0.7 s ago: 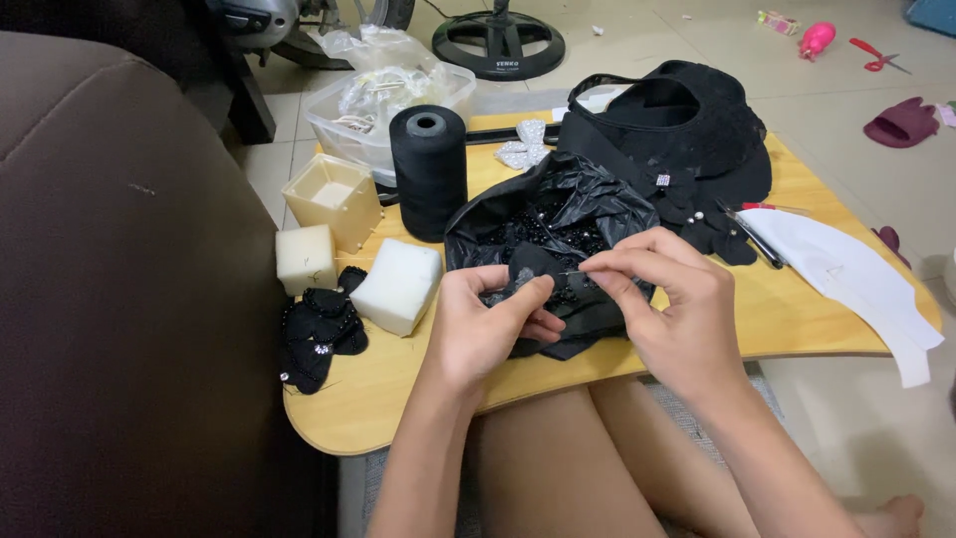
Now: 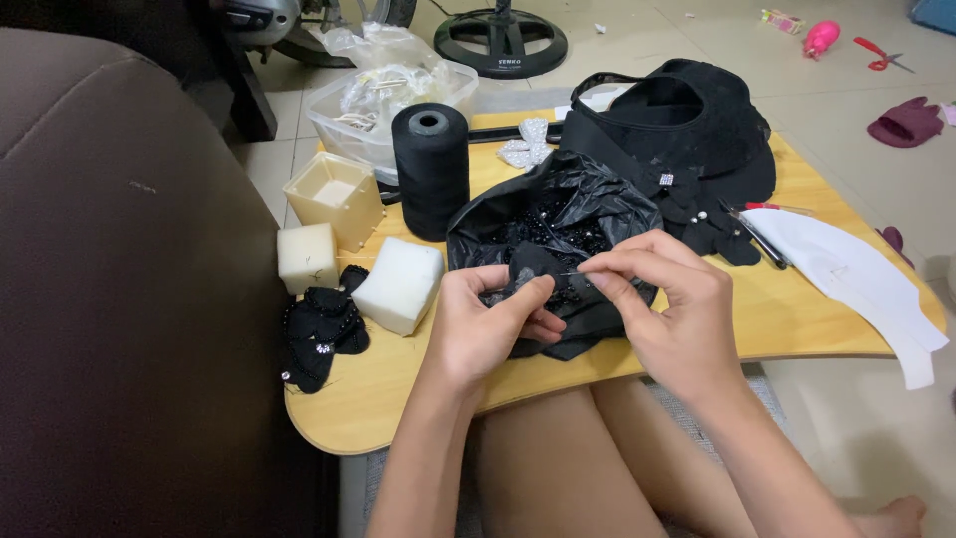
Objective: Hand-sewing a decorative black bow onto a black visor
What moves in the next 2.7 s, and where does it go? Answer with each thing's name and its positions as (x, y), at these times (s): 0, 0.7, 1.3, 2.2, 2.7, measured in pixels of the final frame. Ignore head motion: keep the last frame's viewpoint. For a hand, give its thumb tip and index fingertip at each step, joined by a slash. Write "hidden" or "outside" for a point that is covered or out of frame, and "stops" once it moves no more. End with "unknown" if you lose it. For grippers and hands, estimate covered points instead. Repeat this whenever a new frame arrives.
black fabric bow piece: (541, 275) (539, 275) (533, 269) (539, 285) (483, 251)
sewing needle: (574, 272) (574, 275) (565, 273) (550, 253) hidden
left hand: (545, 282)/(545, 305) (544, 280)/(545, 297) (547, 274)/(549, 295) (555, 300)/(546, 321) (494, 268)/(497, 282)
right hand: (595, 269)/(583, 271) (586, 276)/(578, 271) (578, 276)/(562, 270) (563, 283)/(563, 291) (710, 186)/(706, 196)

